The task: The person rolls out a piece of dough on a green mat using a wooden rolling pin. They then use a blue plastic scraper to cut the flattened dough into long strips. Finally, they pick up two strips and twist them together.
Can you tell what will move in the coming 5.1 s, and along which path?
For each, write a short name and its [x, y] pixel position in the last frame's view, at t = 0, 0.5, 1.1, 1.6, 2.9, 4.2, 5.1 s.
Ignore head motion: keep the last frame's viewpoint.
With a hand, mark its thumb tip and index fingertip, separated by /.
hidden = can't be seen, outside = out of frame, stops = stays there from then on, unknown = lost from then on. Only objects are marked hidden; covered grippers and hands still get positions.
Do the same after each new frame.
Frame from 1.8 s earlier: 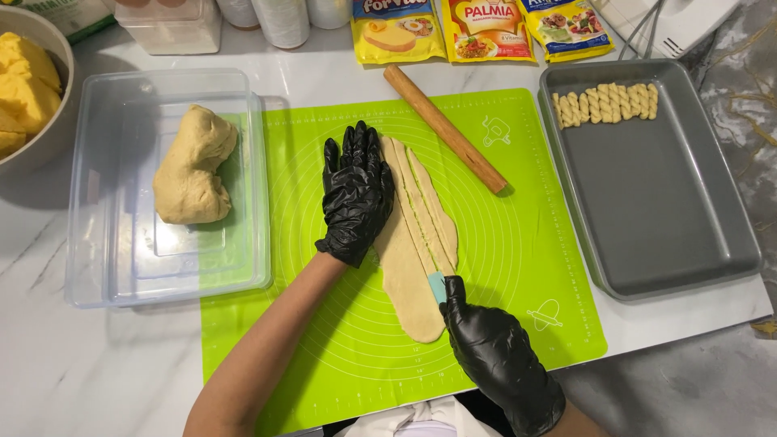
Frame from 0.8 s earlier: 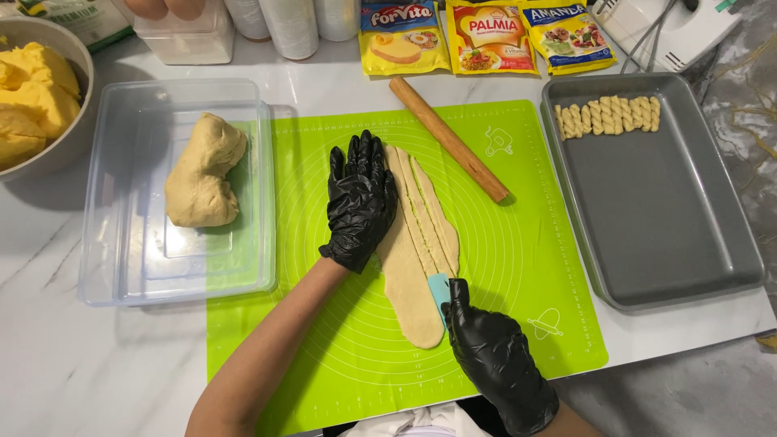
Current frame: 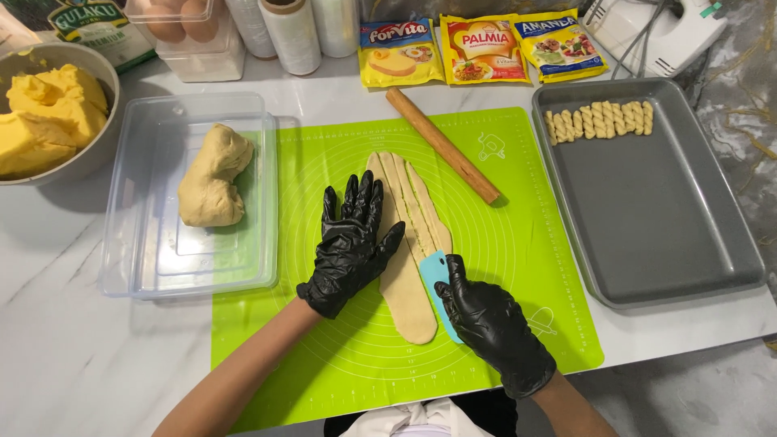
blue plastic scraper: [437, 289] [441, 269] [432, 259] [397, 165] [375, 152] [365, 133] [369, 152]
left hand: [400, 230]/[380, 182] [394, 242]/[376, 189] [389, 238]/[370, 188] [370, 187]/[370, 147] [378, 176]/[362, 144] [375, 183]/[356, 149] [372, 183]/[359, 149]
right hand: [442, 300]/[451, 262] [448, 276]/[461, 233] [443, 272]/[453, 225] [412, 153]/[406, 131] [380, 160]/[383, 122] [373, 142]/[374, 106] [379, 164]/[381, 142]

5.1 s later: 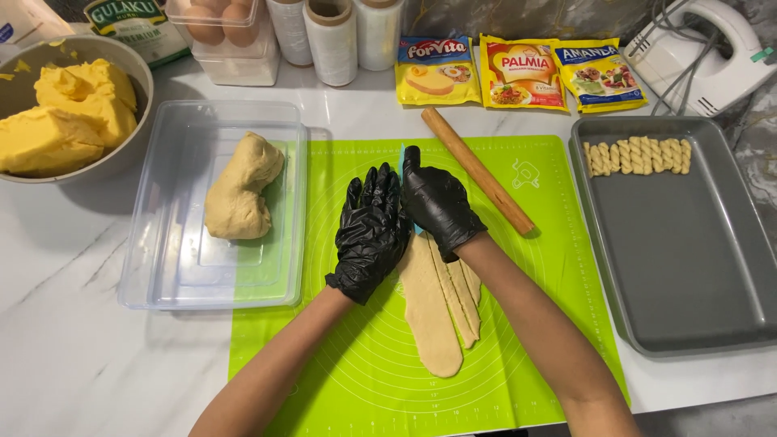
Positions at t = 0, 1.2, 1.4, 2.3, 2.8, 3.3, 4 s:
blue plastic scraper: [402, 172] [427, 258] [431, 277] [443, 320] [442, 323] [443, 327] [482, 381]
right hand: [412, 186]/[415, 162] [438, 277]/[436, 279] [448, 291]/[464, 293] [462, 345]/[455, 305] [450, 339]/[458, 311] [454, 351]/[459, 317] [494, 393]/[492, 351]

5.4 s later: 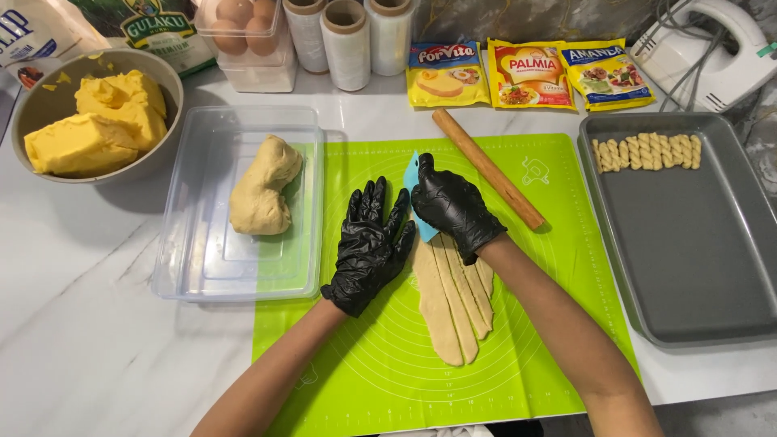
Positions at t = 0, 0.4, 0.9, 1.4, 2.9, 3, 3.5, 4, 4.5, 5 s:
blue plastic scraper: [414, 188] [412, 188] [404, 173] [399, 163] [422, 240] [422, 239] [413, 201] [424, 244] [436, 285] [436, 309]
left hand: [408, 218]/[394, 186] [412, 231]/[408, 193] [410, 230]/[410, 197] [409, 221]/[395, 186] [410, 231]/[408, 197] [409, 230]/[408, 196] [408, 222]/[403, 185] [413, 225]/[399, 188] [408, 230]/[408, 193] [407, 227]/[400, 193]
right hand: [418, 196]/[423, 163] [424, 203]/[423, 176] [413, 190]/[414, 157] [407, 188]/[411, 172] [427, 264]/[439, 228] [429, 269]/[432, 231] [408, 226]/[428, 183] [424, 259]/[446, 229] [437, 312]/[449, 308] [444, 324]/[451, 294]

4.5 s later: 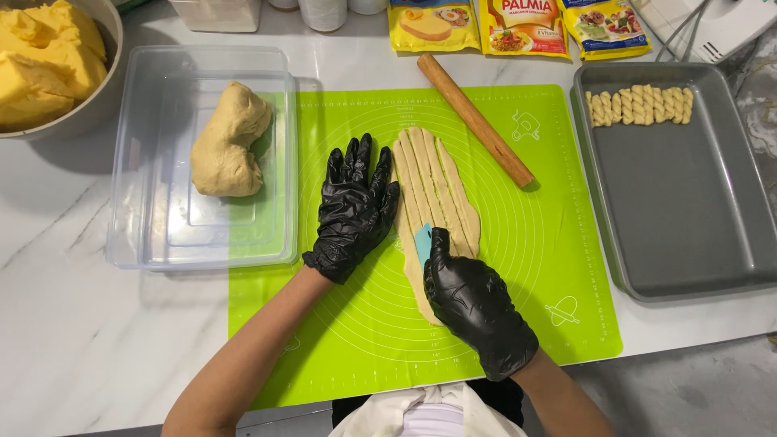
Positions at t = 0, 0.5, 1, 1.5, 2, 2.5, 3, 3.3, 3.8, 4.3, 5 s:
blue plastic scraper: [424, 246] [425, 271] [422, 239] [418, 228] [423, 249] [430, 277] [499, 215] [508, 198] [506, 181] [416, 186] [455, 161]
left hand: [393, 189]/[393, 148] [392, 185]/[384, 148] [393, 185]/[385, 147] [389, 181]/[382, 134] [395, 186]/[385, 147] [395, 186]/[386, 147] [395, 189]/[389, 148] [389, 184]/[385, 144] [398, 189]/[394, 160] [385, 181]/[376, 152] [402, 193]/[391, 160]
right hand: [426, 274]/[438, 270] [433, 286]/[441, 256] [430, 255]/[436, 223] [431, 259]/[434, 230] [431, 272]/[439, 228] [431, 294]/[443, 249] [506, 212]/[530, 182] [518, 200]/[534, 160] [514, 182]/[525, 144] [420, 181]/[432, 141] [458, 157]/[472, 118]

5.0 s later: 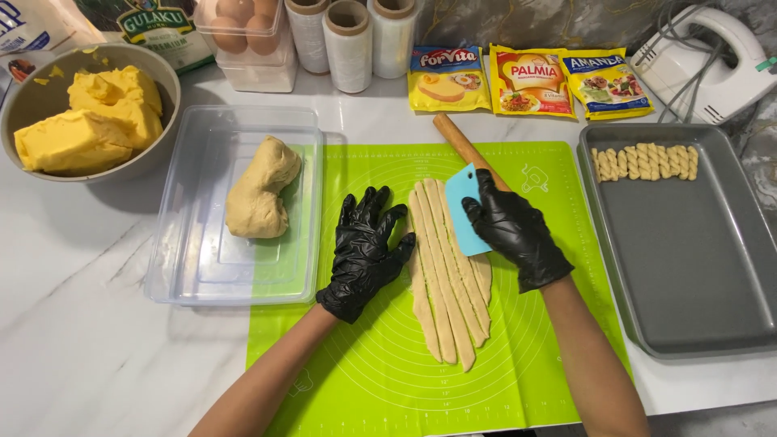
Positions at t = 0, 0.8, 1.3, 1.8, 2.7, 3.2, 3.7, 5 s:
blue plastic scraper: [466, 210] [505, 194] [526, 157] stops
wooden rolling pin: [478, 166] [478, 166] [478, 166] [478, 166] [478, 166] [478, 166] [478, 166] [491, 177]
single dough strip: [480, 262] [480, 262] [480, 262] [480, 262] [493, 258] [542, 243] [551, 276] [528, 260]
left hand: [416, 240]/[406, 209] [415, 238]/[412, 205] [416, 235]/[411, 205] [411, 229]/[412, 198] [450, 201]/[458, 187] [483, 191]/[489, 177] [477, 236]/[483, 223] [499, 268]/[518, 239]
right hand: [469, 208]/[483, 171] [511, 188]/[522, 155] [530, 144]/[545, 120] [480, 243]/[483, 225] [472, 266]/[479, 253] [518, 250]/[525, 236] [558, 307]/[575, 281] [527, 254]/[545, 221]

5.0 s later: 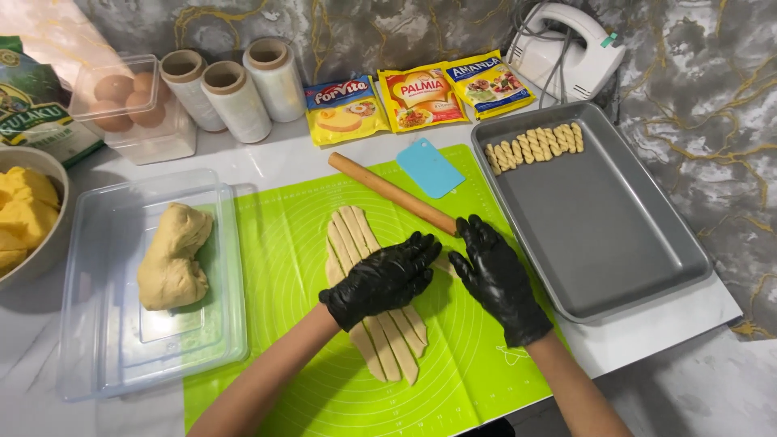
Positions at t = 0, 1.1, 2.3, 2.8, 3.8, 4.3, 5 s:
wooden rolling pin: [396, 194] [337, 165] [334, 157] stops
single dough strip: [446, 263] [448, 266] [461, 276] [460, 285] [462, 265] [463, 264] [420, 255]
left hand: [427, 277]/[439, 245] [367, 241]/[336, 190] [418, 251]/[423, 253] [433, 264]/[429, 257] [449, 272]/[455, 238] [449, 261]/[458, 232] [461, 301]/[468, 265]
right hand: [447, 258]/[454, 223] [390, 161]/[381, 135] [477, 293]/[485, 272] [474, 301]/[480, 279] [451, 293]/[479, 251] [451, 293]/[482, 253] [466, 318]/[477, 276]

